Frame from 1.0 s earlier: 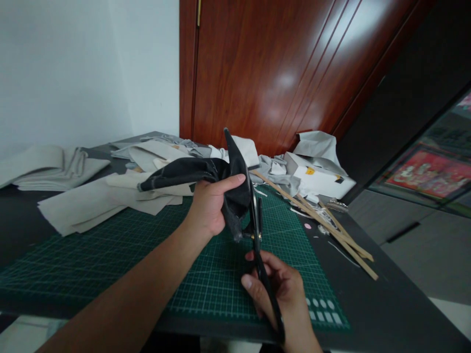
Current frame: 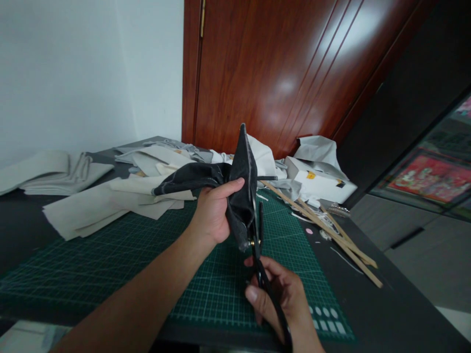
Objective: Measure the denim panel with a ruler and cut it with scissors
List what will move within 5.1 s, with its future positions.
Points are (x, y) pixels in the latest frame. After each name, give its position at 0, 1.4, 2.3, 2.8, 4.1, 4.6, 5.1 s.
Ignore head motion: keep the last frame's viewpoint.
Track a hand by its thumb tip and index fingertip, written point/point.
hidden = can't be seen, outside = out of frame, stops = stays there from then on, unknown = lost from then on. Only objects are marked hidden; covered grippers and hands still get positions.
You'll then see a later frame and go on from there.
dark denim panel: (230, 175) (233, 181) (232, 181) (232, 179) (234, 185) stops
left hand: (250, 183)/(246, 178) (260, 190)/(253, 185) (259, 190)/(249, 182) (259, 191)/(251, 182) (267, 198)/(262, 197) (265, 197)/(257, 192) (264, 197)/(257, 194)
right hand: (242, 291)/(242, 268) (255, 281)/(248, 260) (245, 278)/(247, 264) (243, 280)/(246, 263) (247, 275)/(250, 267) (245, 274)/(248, 265) (246, 278)/(249, 267)

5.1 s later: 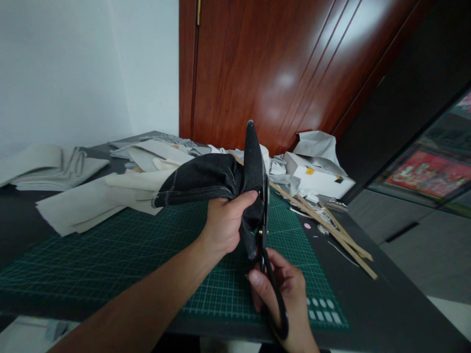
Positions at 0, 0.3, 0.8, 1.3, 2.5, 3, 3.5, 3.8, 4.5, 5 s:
dark denim panel: (231, 179) (234, 183) (239, 190) (239, 189) (242, 201) (239, 181) (239, 183) (240, 181) (240, 183) (225, 176)
left hand: (263, 192)/(256, 189) (267, 197)/(259, 193) (272, 206)/(267, 207) (270, 206)/(266, 206) (253, 185)/(257, 187) (251, 189)/(256, 188) (260, 196)/(263, 195) (259, 196)/(259, 192) (243, 197)/(249, 187) (256, 178)/(244, 180)
right hand: (244, 272)/(248, 261) (248, 270)/(250, 260) (255, 263)/(254, 253) (252, 260)/(252, 253) (244, 276)/(247, 258) (245, 276)/(247, 260) (249, 272)/(250, 256) (250, 273)/(251, 256) (241, 280)/(245, 261) (240, 279)/(244, 260)

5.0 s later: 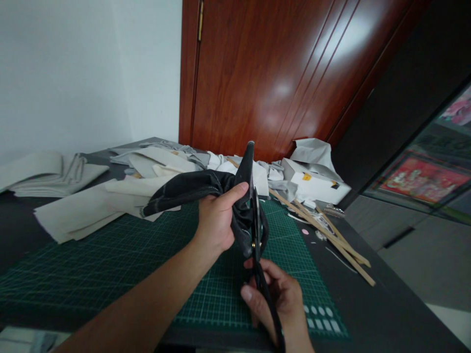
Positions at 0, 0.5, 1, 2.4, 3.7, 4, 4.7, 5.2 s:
dark denim panel: (224, 183) (218, 185) (213, 183) (225, 201) (236, 228) (220, 262) (228, 254) (227, 256)
black tailor scissors: (256, 261) (254, 260) (253, 264) (264, 258) (271, 254) (266, 257) (270, 254) (273, 255)
left hand: (255, 185)/(243, 187) (250, 182)/(236, 183) (245, 178)/(232, 176) (260, 201)/(256, 206) (265, 292)/(264, 273) unknown
right hand: (238, 286)/(242, 267) (238, 292)/(240, 268) (237, 299)/(240, 275) (252, 281)/(249, 258) (254, 272)/(255, 261) (252, 275)/(254, 263) (253, 275)/(257, 261) (256, 273)/(261, 260)

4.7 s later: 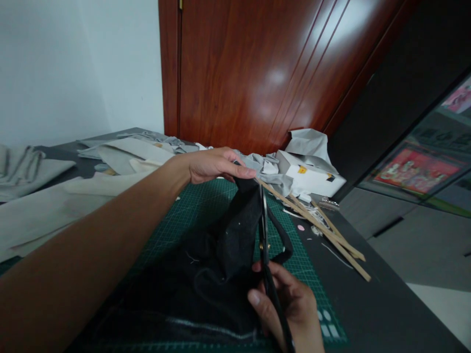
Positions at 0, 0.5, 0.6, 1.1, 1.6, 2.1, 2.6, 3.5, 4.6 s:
black tailor scissors: (265, 263) (268, 263) (269, 263) (271, 260) (270, 259) (272, 259) (275, 262) (274, 265) (281, 267)
left hand: (260, 180)/(251, 182) (258, 194)/(260, 187) (260, 194)/(264, 185) (274, 203)/(276, 195) (269, 203)/(271, 194) (268, 211)/(271, 202) (267, 217)/(270, 203) (264, 217)/(268, 203) (269, 205)/(269, 194)
right hand: (245, 290)/(250, 269) (249, 287)/(254, 268) (250, 287)/(255, 268) (252, 280)/(257, 264) (256, 289)/(257, 265) (260, 293)/(257, 262) (266, 296)/(261, 267) (259, 297)/(260, 275) (264, 298)/(266, 275)

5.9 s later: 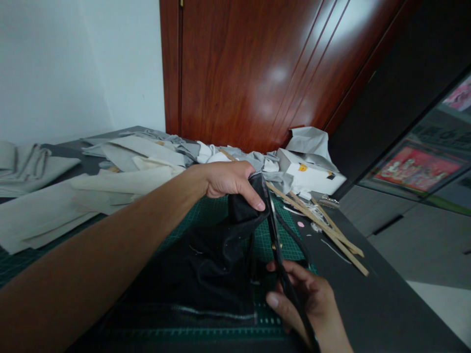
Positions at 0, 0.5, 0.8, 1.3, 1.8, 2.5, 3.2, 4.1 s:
left hand: (264, 213)/(265, 204) (265, 214)/(265, 202) (272, 193)/(270, 190) (269, 205)/(268, 201) (266, 207)/(268, 203) (269, 192)/(266, 192) (265, 196)/(265, 195) (266, 201)/(263, 199)
right hand: (263, 293)/(265, 271) (261, 289)/(265, 271) (264, 284)/(268, 266) (263, 286)/(267, 267) (263, 291)/(265, 266) (265, 284)/(268, 263) (265, 280)/(267, 263) (263, 286)/(265, 264)

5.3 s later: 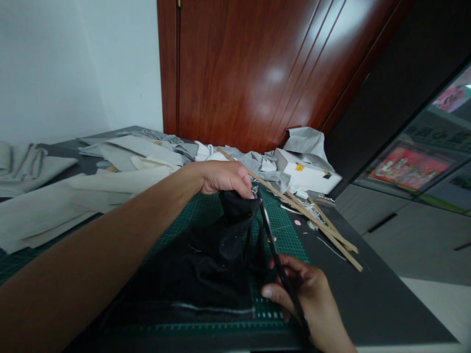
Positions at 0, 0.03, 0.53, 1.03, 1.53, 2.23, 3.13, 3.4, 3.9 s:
black tailor scissors: (274, 255) (275, 255) (286, 244) (286, 262) (282, 252) (278, 245) (275, 243) stops
left hand: (258, 206)/(248, 201) (258, 206)/(248, 201) (265, 208)/(264, 204) (263, 195)/(275, 190) (264, 196)/(274, 191) (268, 198)/(276, 183) (270, 199)/(280, 182) stops
right hand: (257, 299)/(267, 274) (258, 298)/(267, 273) (281, 274)/(274, 255) (287, 306)/(277, 272) (275, 287)/(269, 261) (264, 272)/(265, 255) (259, 272)/(262, 254) (257, 272)/(262, 254) (255, 268)/(260, 254)

